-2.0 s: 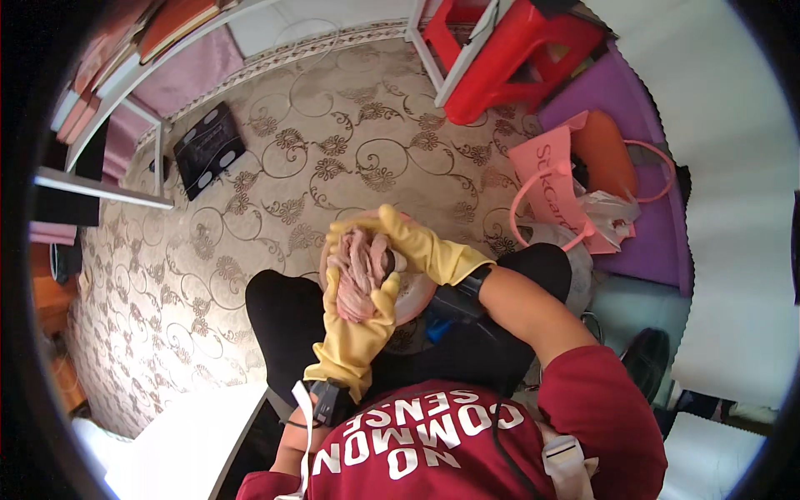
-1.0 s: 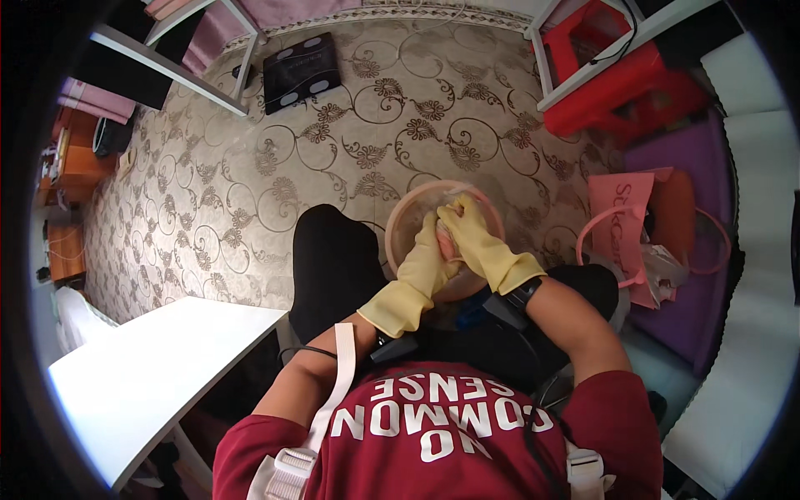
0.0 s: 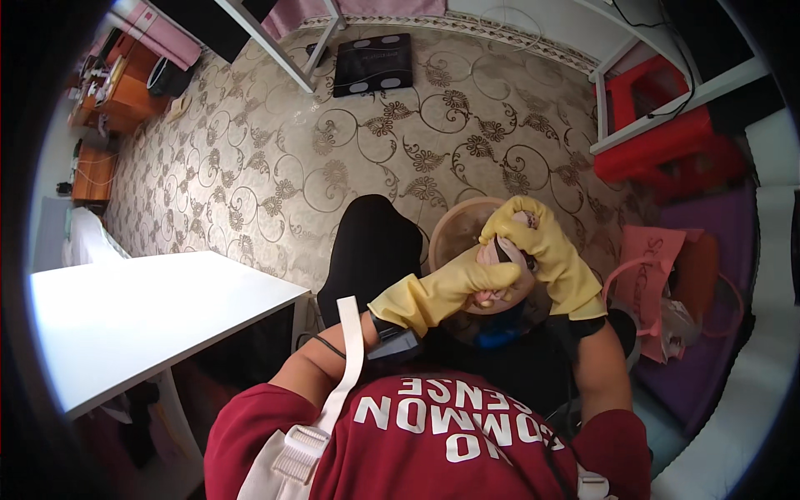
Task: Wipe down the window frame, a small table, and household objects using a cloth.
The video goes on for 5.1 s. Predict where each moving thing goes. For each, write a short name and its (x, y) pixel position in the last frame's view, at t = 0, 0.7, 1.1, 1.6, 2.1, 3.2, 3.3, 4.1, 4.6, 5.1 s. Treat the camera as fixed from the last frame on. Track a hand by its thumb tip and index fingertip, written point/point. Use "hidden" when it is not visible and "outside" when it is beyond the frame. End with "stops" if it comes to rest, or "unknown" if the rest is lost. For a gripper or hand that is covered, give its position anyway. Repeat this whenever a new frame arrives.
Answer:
pink cleaning cloth: (502, 262) (503, 244) (511, 259) (504, 255) (498, 252) (494, 256) (492, 257) (509, 379) hidden hidden
left hand: (511, 262)/(519, 269) (519, 269)/(491, 225) (505, 266)/(518, 281) (527, 276)/(527, 279) (513, 269)/(500, 258) (515, 280)/(490, 253) (519, 280)/(491, 253) (416, 333)/(465, 305) (190, 322)/(244, 270) unknown
right hand: (500, 231)/(502, 231) (490, 218)/(493, 217) (527, 203)/(496, 187) (508, 231)/(519, 232) (492, 225)/(502, 232) (483, 223)/(487, 212) (484, 227)/(489, 215) (621, 362)/(616, 320) unknown

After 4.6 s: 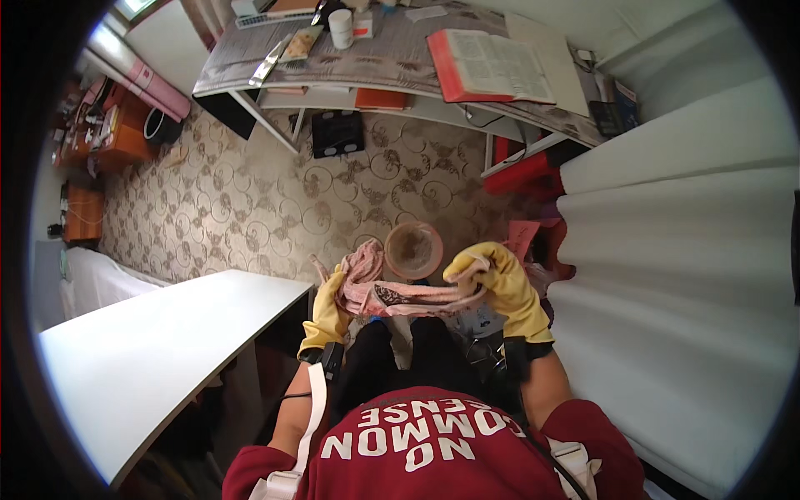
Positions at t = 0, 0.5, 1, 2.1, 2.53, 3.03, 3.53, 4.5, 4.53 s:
pink cleaning cloth: (394, 294) (415, 247) (361, 268) (334, 406) outside (303, 447) (294, 430) (340, 437) (338, 431)
left hand: (340, 272)/(345, 260) (388, 249)/(391, 223) (286, 274)/(311, 246) (315, 436)/(323, 425) outside/(317, 489) outside/(320, 487) (314, 484)/(312, 473) (321, 464)/(330, 453) (327, 457)/(335, 448)
right hand: (480, 270)/(468, 255) (463, 251)/(456, 217) (371, 252)/(349, 251) (327, 375)/(310, 371) (269, 392)/(228, 353) (314, 377)/(293, 358) (351, 385)/(335, 381) (346, 430)/(342, 418) (344, 431)/(339, 418)

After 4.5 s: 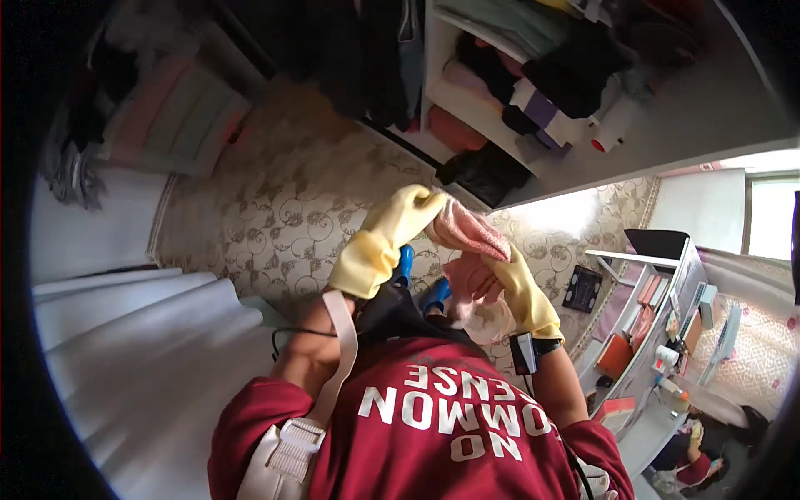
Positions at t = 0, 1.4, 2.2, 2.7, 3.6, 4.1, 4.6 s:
pink cleaning cloth: (472, 240) (502, 256) (522, 252) (482, 211) (329, 156) (310, 161) (260, 104)
left hand: (443, 199)/(430, 203) (428, 231)/(430, 221) (347, 279)/(346, 280) (333, 280)/(334, 283) (301, 283)/(302, 278) (281, 266)/(288, 264) (251, 259)/(260, 259)
right hand: (481, 255)/(477, 245) (532, 253)/(532, 232) (542, 246)/(538, 223) (499, 215)/(499, 190) (333, 151)/(344, 131) (315, 138)/(322, 131) (258, 94)/(257, 98)

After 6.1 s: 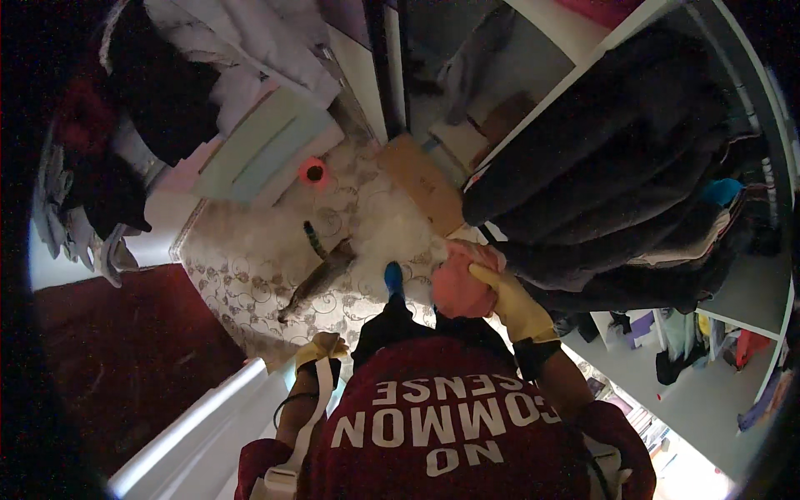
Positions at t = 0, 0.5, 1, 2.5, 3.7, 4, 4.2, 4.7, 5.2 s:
pink cleaning cloth: (465, 280) (485, 271) (517, 247) (523, 205) (521, 204) (519, 206) (518, 214) (520, 225) (514, 229)
grey garment on a hanger: (472, 62) (472, 62) (472, 62) (472, 62) (482, 38) (487, 49) (494, 71) (520, 92) (516, 95)
left hand: (329, 334)/(340, 335) (329, 328)/(334, 330) (333, 218)/(327, 220) outside (468, 60)/(459, 56) (471, 79)/(472, 72) (513, 106)/(516, 100) (531, 129)/(535, 130) (463, 187)/(464, 177)
right hand: (483, 267)/(469, 247) (497, 260)/(481, 236) (532, 239)/(522, 210) (537, 195)/(524, 178) (533, 200)/(515, 182) (530, 199)/(514, 187) (531, 204)/(525, 191) (529, 220)/(522, 201) (528, 223)/(526, 202)

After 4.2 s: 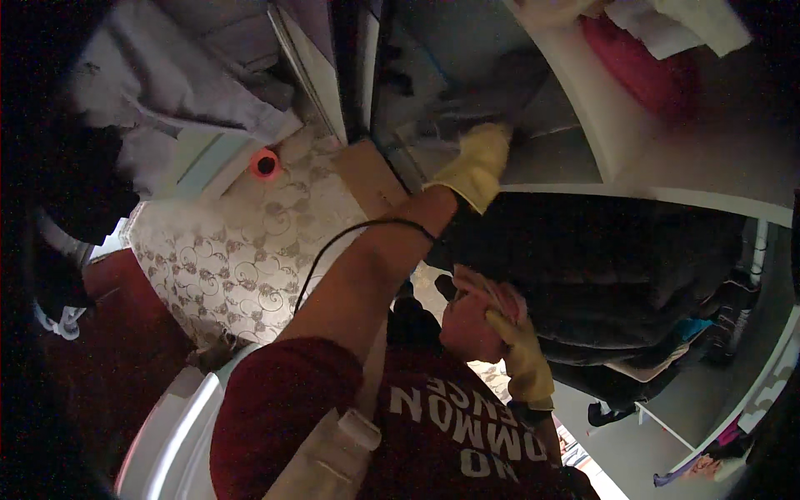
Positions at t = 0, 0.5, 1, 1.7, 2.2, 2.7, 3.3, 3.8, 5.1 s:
pink cleaning cloth: (479, 315) (479, 322) (472, 318) (472, 310) (471, 308) (468, 305) (461, 310) (453, 320) (460, 321)
grey garment on a hanger: (490, 100) (515, 140) (489, 144) stops
left hand: (501, 145)/(506, 135) (515, 178)/(519, 177) (427, 222)/(429, 208) (313, 313)/(314, 308) (316, 333)/(307, 332) (314, 320)/(315, 336) (306, 330)/(310, 338) (309, 306)/(306, 314) (397, 270)/(385, 220)
right hand: (495, 317)/(493, 281) (489, 327)/(486, 289) (487, 321)/(491, 285) (486, 307)/(481, 273) (482, 304)/(474, 271) (477, 303)/(473, 268) (469, 307)/(467, 271) (466, 317)/(464, 277) (471, 321)/(473, 283)

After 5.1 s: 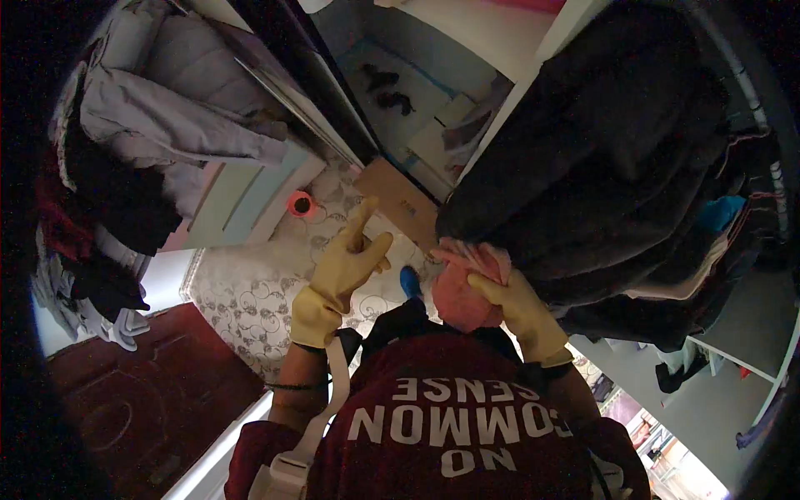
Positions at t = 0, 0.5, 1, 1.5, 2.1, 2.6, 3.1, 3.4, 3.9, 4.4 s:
pink cleaning cloth: (469, 284) (471, 285) (466, 286) (462, 289) (456, 295) (451, 306) (485, 303) (473, 315) (447, 324) (436, 329)
left hand: (389, 239)/(375, 203) (390, 243)/(378, 212) (387, 258)/(380, 240) (382, 281)/(376, 270) (368, 294)/(369, 285) (368, 322)/(362, 305) (395, 350)/(389, 342) (380, 390)/(389, 389) (428, 414)/(420, 408) (422, 408)/(417, 400)
right hand: (475, 278)/(477, 246) (474, 281)/(474, 251) (471, 282)/(473, 250) (466, 286)/(469, 253) (460, 293)/(463, 256) (454, 302)/(449, 266) (492, 295)/(487, 264) (482, 305)/(465, 277) (441, 314)/(430, 279) (429, 318)/(423, 289)

